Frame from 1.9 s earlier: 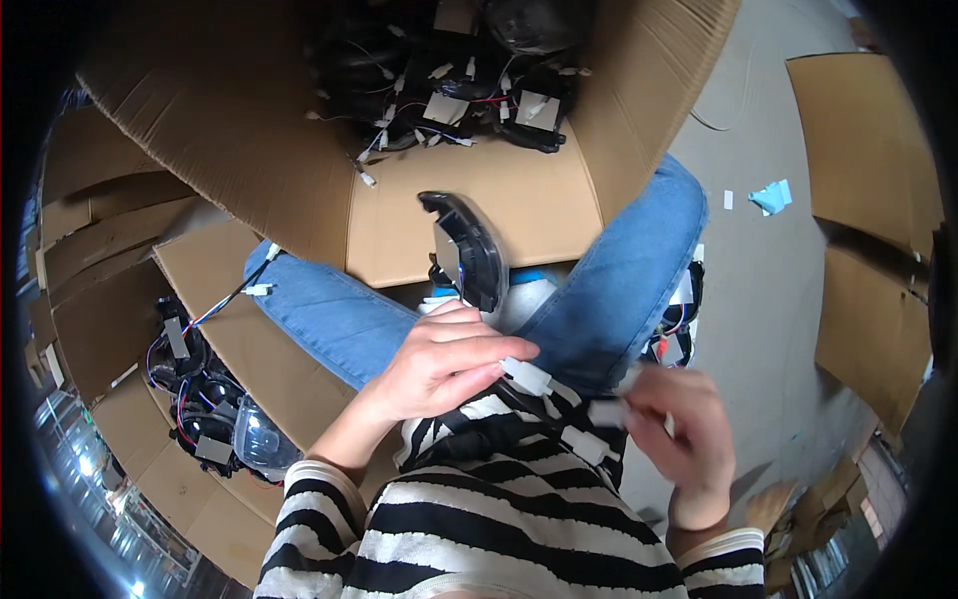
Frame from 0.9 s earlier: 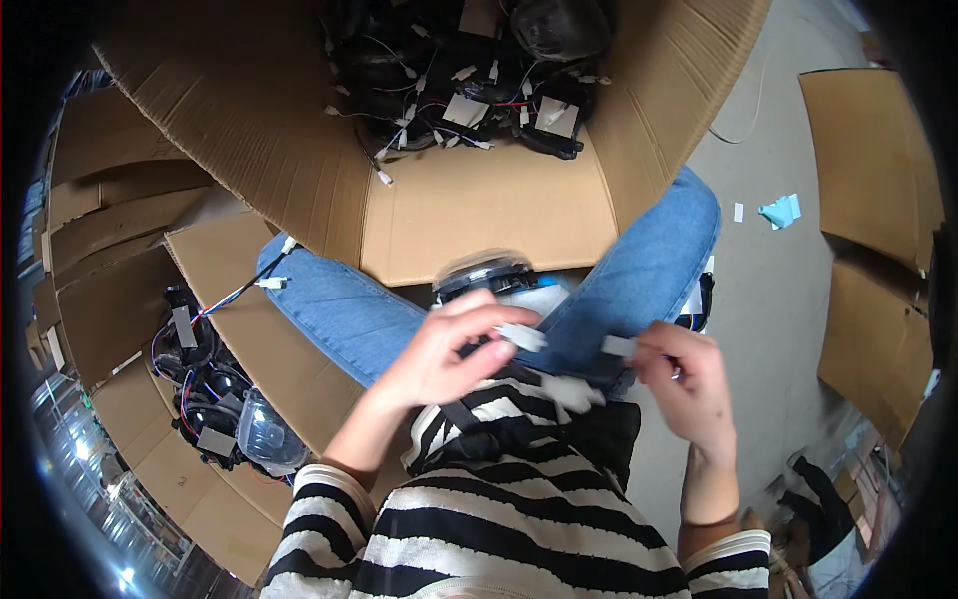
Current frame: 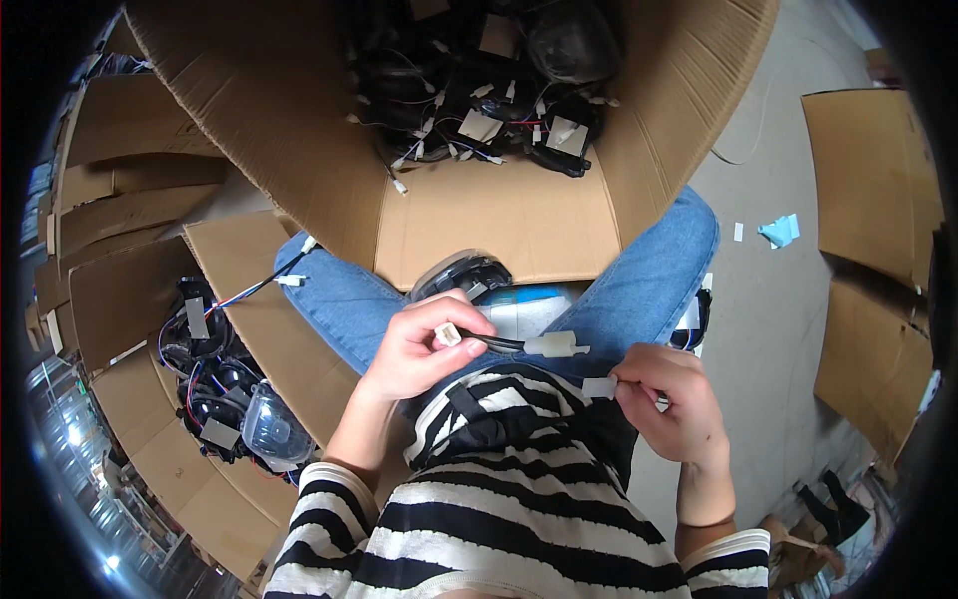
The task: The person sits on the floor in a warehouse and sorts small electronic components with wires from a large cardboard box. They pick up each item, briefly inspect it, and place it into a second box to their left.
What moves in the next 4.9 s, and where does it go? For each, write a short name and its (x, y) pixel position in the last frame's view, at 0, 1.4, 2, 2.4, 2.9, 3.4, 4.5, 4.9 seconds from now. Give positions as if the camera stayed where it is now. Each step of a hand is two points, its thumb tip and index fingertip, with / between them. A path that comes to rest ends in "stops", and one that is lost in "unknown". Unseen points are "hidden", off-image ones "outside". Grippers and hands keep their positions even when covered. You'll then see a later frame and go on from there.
black gauge unit with wires: (461, 280) (186, 440) hidden hidden hidden hidden hidden hidden
black gauge unit with wires: hidden hidden hidden (386, 5) (386, 5) (382, 19) (448, 250) (480, 265)
white test plug with wires: (599, 386) (584, 367) (609, 335) (601, 302) (602, 289) (596, 283) (568, 364) (563, 364)
left hand: (482, 347)/(487, 335) (191, 525)/(183, 525) (443, 174)/(449, 182) (430, 73)/(437, 72) (370, 3)/(362, 5) (381, 16)/(375, 17) (495, 274)/(524, 241) (500, 324)/(520, 284)
right hand: (620, 392)/(618, 385) (611, 368)/(609, 363) (626, 340)/(626, 334) (621, 310)/(618, 304) (623, 295)/(620, 291) (620, 286)/(613, 286) (595, 371)/(590, 363) (578, 369)/(575, 374)

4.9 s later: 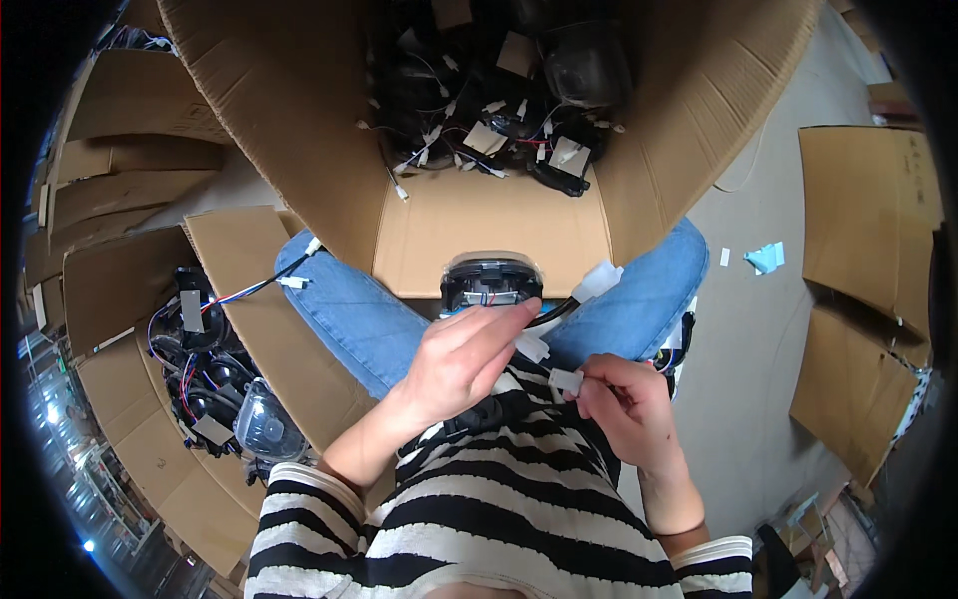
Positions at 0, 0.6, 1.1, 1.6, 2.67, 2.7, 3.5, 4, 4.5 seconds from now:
black gauge unit with wires: (491, 285) (476, 302) (467, 296) (447, 303) hidden hidden hidden hidden hidden
black gauge unit with wires: (587, 67) (587, 67) (587, 67) (587, 67) (587, 67) (587, 67) (612, 114) (588, 178) (589, 182)
white test plug with wires: (564, 380) (578, 364) (588, 408) (568, 394) (572, 379) (573, 376) (595, 323) stops
left hand: (506, 341)/(529, 305) (497, 354)/(513, 325) (482, 388)/(496, 376) (473, 392)/(490, 380) (394, 232)/(399, 221) (431, 191)/(435, 183) (622, 146)/(614, 129) (537, 182)/(535, 201) (504, 174)/(512, 176)
right hand: (578, 386)/(575, 390) (593, 374)/(593, 375) (605, 410)/(603, 405) (594, 400)/(597, 394) (595, 377)/(595, 375) (596, 375)/(596, 372) (613, 329)/(612, 322) stops

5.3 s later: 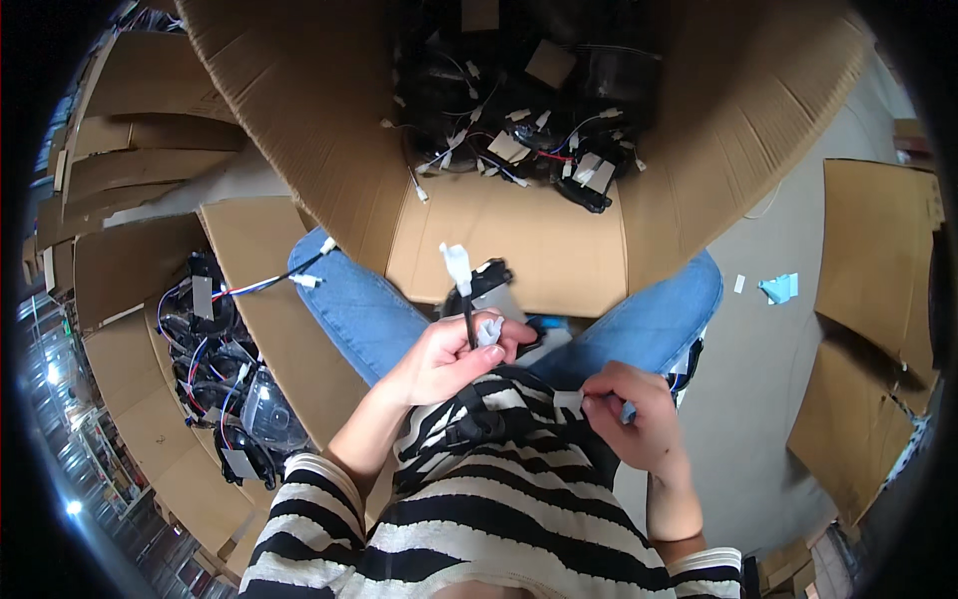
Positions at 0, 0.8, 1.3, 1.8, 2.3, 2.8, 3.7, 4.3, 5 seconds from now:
black gauge unit with wires: (482, 297) (474, 317) (497, 308) (492, 298) (483, 331) (501, 314) (212, 384) hidden hidden
white test plug with wires: (567, 400) (547, 395) (560, 393) (569, 351) (578, 417) (592, 423) (627, 404) (600, 391) (614, 354)
left hand: (503, 350)/(525, 339) (499, 392)/(538, 345) (510, 378)/(555, 335) (513, 368)/(552, 315) (496, 393)/(516, 379) (499, 404)/(522, 391) (132, 511)/(126, 484) (521, 232)/(518, 221) (584, 165)/(555, 159)
right hand: (585, 404)/(588, 397) (566, 403)/(574, 406) (577, 398)/(581, 402) (591, 374)/(595, 369) (597, 420)/(600, 409) (607, 429)/(615, 426) (648, 408)/(650, 406) (618, 395)/(621, 389) (631, 357)/(632, 355)

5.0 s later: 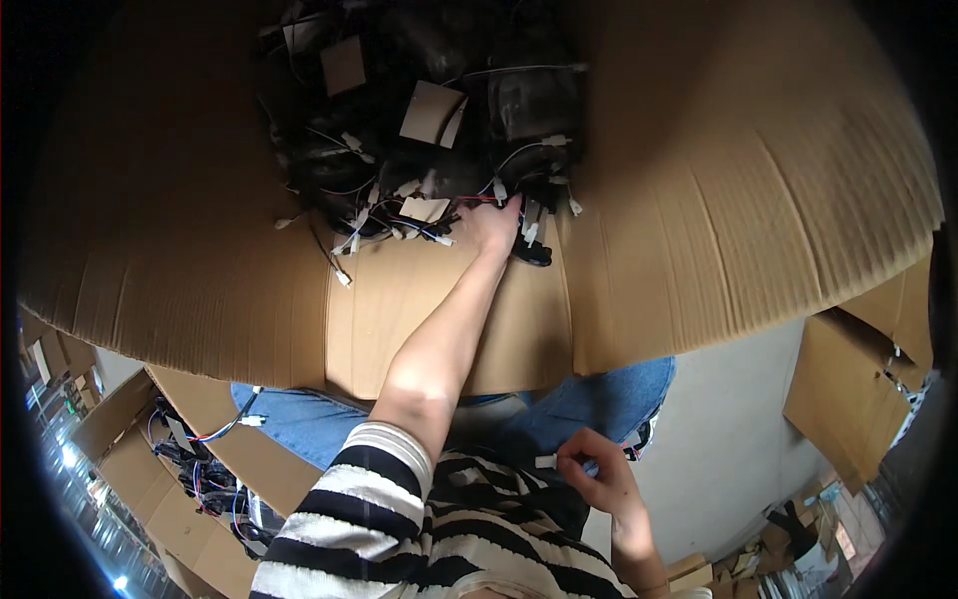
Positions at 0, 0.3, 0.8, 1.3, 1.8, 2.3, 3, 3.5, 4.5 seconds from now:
black gauge unit with wires: (531, 232) (525, 236) (514, 309) (533, 326) (394, 442) (374, 537) (366, 531) (368, 543) (381, 572)
white test plug with wires: (545, 461) (548, 456) (548, 466) (540, 473) (508, 523) (454, 565) (459, 543) (481, 565) (482, 554)
left hand: (513, 204)/(481, 199) (491, 223)/(474, 210) (483, 289)/(476, 290) (510, 318)/(511, 309) (451, 446)/(463, 395) (426, 521)/(430, 490) (413, 505)/(422, 485) (402, 514)/(412, 507) (406, 536)/(412, 539)
right hand: (563, 463)/(564, 460) (565, 459)/(564, 458) (562, 469)/(563, 465) (556, 476)/(556, 473) (523, 525)/(526, 523) (475, 566)/(476, 569) (486, 550)/(483, 550) (498, 567)/(495, 568) (508, 555)/(506, 563)

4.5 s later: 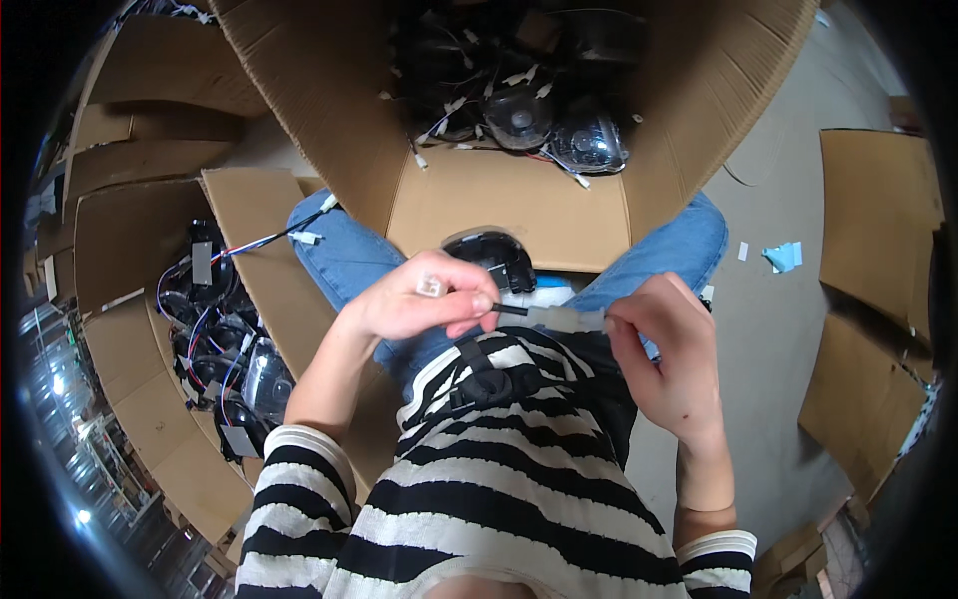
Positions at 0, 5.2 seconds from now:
white test plug with wires: (588, 320) (556, 318)
right hand: (616, 328)/(620, 323) (578, 324)/(580, 324)

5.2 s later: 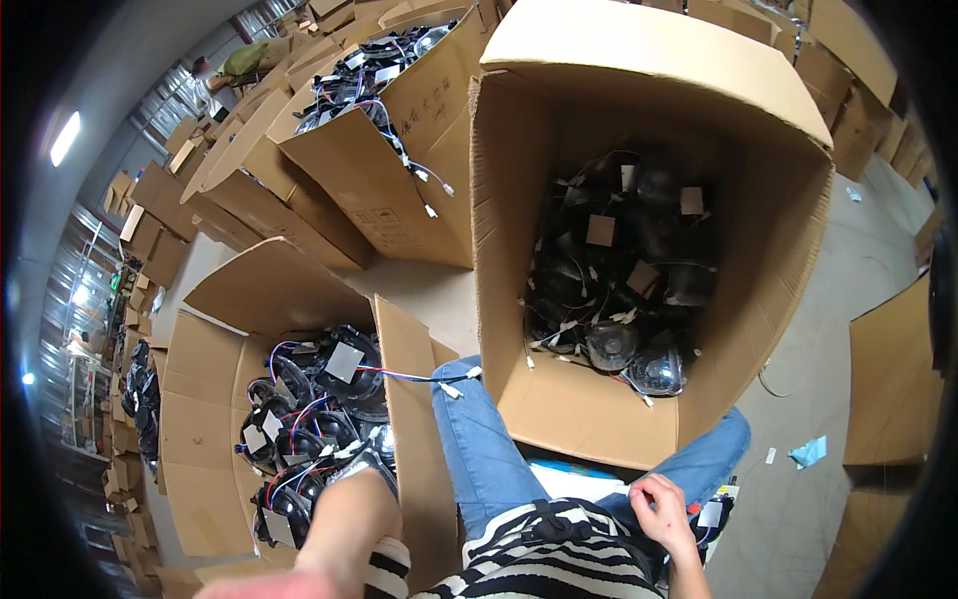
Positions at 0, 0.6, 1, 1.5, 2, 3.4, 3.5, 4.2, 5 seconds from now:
black gauge unit with wires: hidden hidden hidden hidden hidden (625, 427) (626, 426) (583, 425) (601, 446)
white test plug with wires: (621, 488) (622, 493) (619, 493) (634, 485) (621, 539) (623, 522) (624, 520) (609, 524) (638, 508)
large open cardboard box: (629, 247) (629, 247) (629, 247) (648, 240) (623, 318) (601, 351) stops
right hand: (636, 493)/(636, 494) (636, 498)/(636, 499) (633, 500)/(635, 500) (645, 493)/(645, 493) (632, 537)/(631, 539) (633, 527)/(636, 521) (633, 526)/(636, 519) (618, 530)/(621, 525) (645, 512)/(650, 508)

